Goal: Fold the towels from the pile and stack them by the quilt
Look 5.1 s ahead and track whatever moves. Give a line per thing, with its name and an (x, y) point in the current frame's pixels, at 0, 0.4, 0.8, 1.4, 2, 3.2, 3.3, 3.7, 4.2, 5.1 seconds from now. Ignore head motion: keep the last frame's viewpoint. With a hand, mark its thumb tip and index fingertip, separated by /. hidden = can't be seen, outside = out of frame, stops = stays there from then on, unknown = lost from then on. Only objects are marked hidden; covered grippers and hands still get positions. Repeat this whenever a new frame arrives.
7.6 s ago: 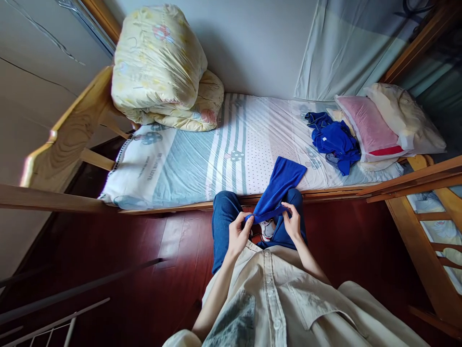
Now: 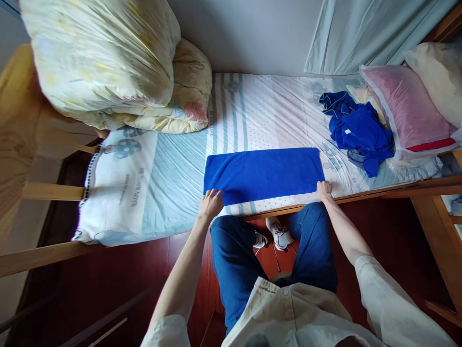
blue towel: (264, 174) (275, 170) stops
left hand: (221, 197)/(224, 193) (250, 191)/(245, 180) (248, 193)/(244, 180) (249, 191)/(244, 181) (247, 190)/(243, 181) (221, 185)/(210, 179) (219, 185)/(208, 180) (271, 180)/(270, 170) (241, 164)/(238, 156) (221, 165)/(215, 159)
right hand: (315, 186)/(313, 185) (253, 182)/(249, 174) (259, 182)/(255, 175) (309, 177)/(310, 168) stops

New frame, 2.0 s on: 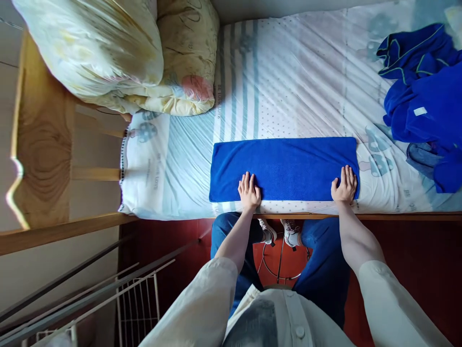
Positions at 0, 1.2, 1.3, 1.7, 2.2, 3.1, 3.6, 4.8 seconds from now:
left hand: (255, 186)/(252, 174) (228, 177)/(219, 169) (227, 176)/(217, 169) (283, 177)/(285, 163) (251, 154)/(249, 143) (229, 154)/(225, 145) (271, 181)/(270, 168) (273, 183)/(270, 169)
right hand: (336, 179)/(340, 166) (335, 178)/(340, 165) (335, 178)/(340, 165) (335, 178)/(340, 165) (335, 179)/(340, 166) (336, 180)/(340, 166) (336, 180)/(340, 166) (266, 160)/(266, 150)

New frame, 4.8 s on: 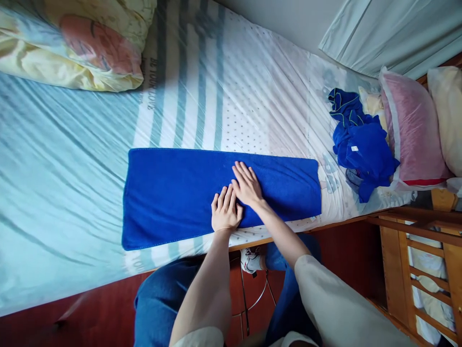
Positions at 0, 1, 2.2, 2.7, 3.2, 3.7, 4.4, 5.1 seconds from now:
blue towel: (227, 194) (227, 194) (227, 194) (227, 194) (227, 194) (227, 194) (236, 195) (237, 224)
left hand: (239, 204)/(236, 187) (239, 204)/(236, 185) (242, 200)/(241, 180) (172, 187)/(160, 170) (170, 166)/(157, 148) (259, 254)/(264, 233) (260, 221)/(257, 224) (261, 233)/(258, 242)
right hand: (233, 178)/(231, 165) (312, 174)/(315, 165) (240, 181)/(241, 164) (251, 162)/(248, 148) (250, 164)/(249, 149) (244, 168)/(245, 154) (243, 142)/(247, 143) unknown

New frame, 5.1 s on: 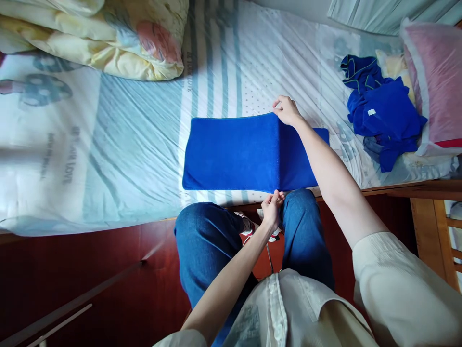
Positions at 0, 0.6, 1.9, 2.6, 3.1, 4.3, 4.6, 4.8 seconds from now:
blue towel: (256, 153) (256, 126) (317, 148) (298, 148) (297, 167) (286, 88) (281, 117) (274, 145)
left hand: (279, 186)/(277, 195) (179, 111)/(181, 130) (174, 42)/(148, 62) (156, 50)/(103, 11) (186, 66)/(147, 49) outside (222, 122)/(211, 117) (239, 174)/(232, 170)

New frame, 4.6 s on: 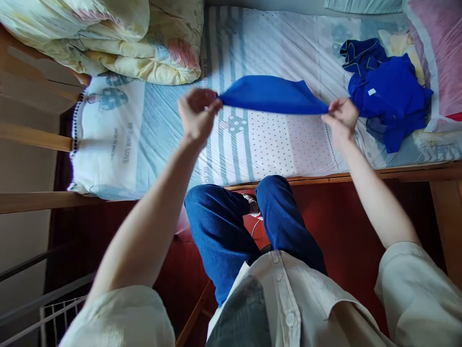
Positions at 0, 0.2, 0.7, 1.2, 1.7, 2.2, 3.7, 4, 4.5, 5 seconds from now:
blue towel: (272, 95) (273, 128) (272, 134) (273, 137) (273, 142) (272, 141) (271, 142) (267, 132) stops
left hand: (224, 102)/(216, 97) (244, 154)/(238, 151) (243, 162)/(238, 159) (245, 168)/(242, 164) (247, 172)/(242, 168) (249, 133)/(245, 131) (246, 116)/(243, 112) (245, 105)/(241, 97) (259, 117)/(250, 109) (259, 149)/(255, 138)
right hand: (319, 117)/(331, 107) (302, 156)/(308, 148) (301, 159)/(313, 156) (299, 164)/(310, 160) (300, 169)/(310, 165) (296, 140)/(299, 137) (290, 105)/(293, 108) (288, 101)/(290, 100) (280, 116)/(283, 108) (291, 145)/(292, 139)

